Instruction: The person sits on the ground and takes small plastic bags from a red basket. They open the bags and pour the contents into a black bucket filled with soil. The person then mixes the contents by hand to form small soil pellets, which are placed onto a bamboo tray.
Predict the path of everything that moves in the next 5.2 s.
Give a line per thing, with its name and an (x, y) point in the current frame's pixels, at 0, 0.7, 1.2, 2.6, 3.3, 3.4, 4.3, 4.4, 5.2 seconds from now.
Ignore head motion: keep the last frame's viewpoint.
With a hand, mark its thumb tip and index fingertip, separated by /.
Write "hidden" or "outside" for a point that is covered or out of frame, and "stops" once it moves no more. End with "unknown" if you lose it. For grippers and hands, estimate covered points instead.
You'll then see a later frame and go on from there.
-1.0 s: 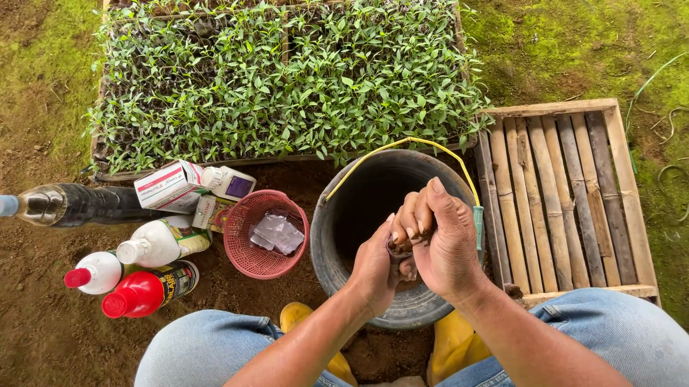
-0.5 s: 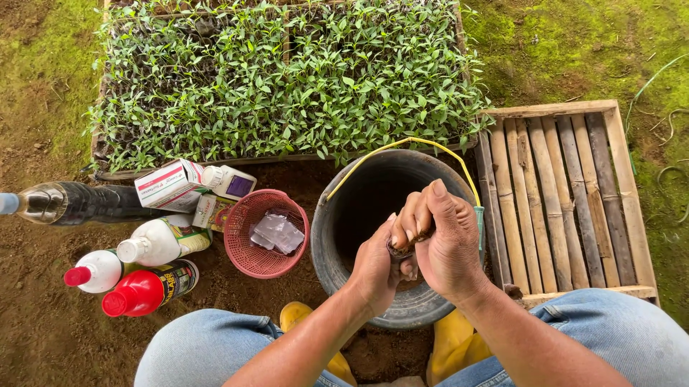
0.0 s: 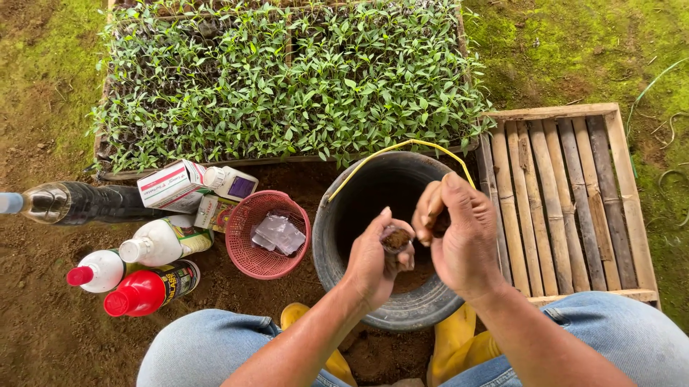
small soil-filled plastic bag: (396, 240) (371, 223) (356, 212) (368, 222) (380, 229) (390, 236) (384, 229) (378, 225) (369, 221)
clump of brown soil: (439, 223) (420, 215) (411, 211) (421, 203) (437, 200) (433, 205) hidden hidden hidden
left hand: (387, 209)/(411, 232) (363, 193)/(389, 211) (342, 185)/(373, 200) (357, 192)/(385, 210) (370, 198)/(398, 219) (378, 206)/(406, 229) (372, 197)/(395, 223) (366, 192)/(390, 216) (357, 185)/(371, 210)
right hand: (447, 173)/(430, 217) (409, 210)/(384, 200) (406, 210)/(397, 197) (426, 184)/(410, 188) (450, 167)/(429, 183) (445, 167)/(426, 193) (410, 229)/(377, 201) (400, 237)/(374, 196) (379, 245)/(370, 203)

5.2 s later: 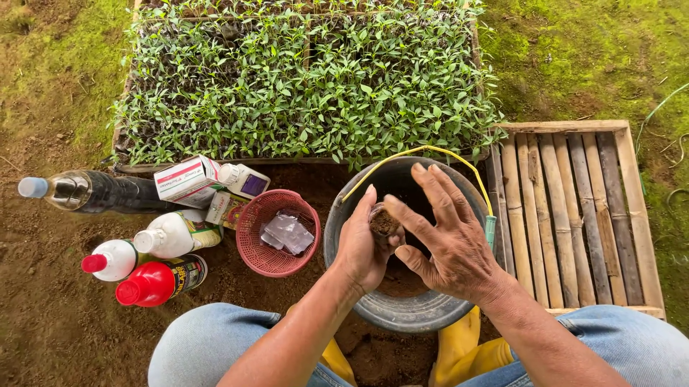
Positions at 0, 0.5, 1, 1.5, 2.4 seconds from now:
small soil-filled plastic bag: (384, 223) (383, 221) (389, 217) (399, 220) (404, 223)
left hand: (373, 186)/(387, 211) (367, 187)/(388, 215) (359, 190)/(400, 181) (364, 196)/(413, 195) (380, 199)/(423, 215)
right hand: (395, 245)/(389, 203) (387, 257)/(373, 221) (386, 237)/(395, 203) (395, 235)/(400, 201) (401, 231)/(403, 206)

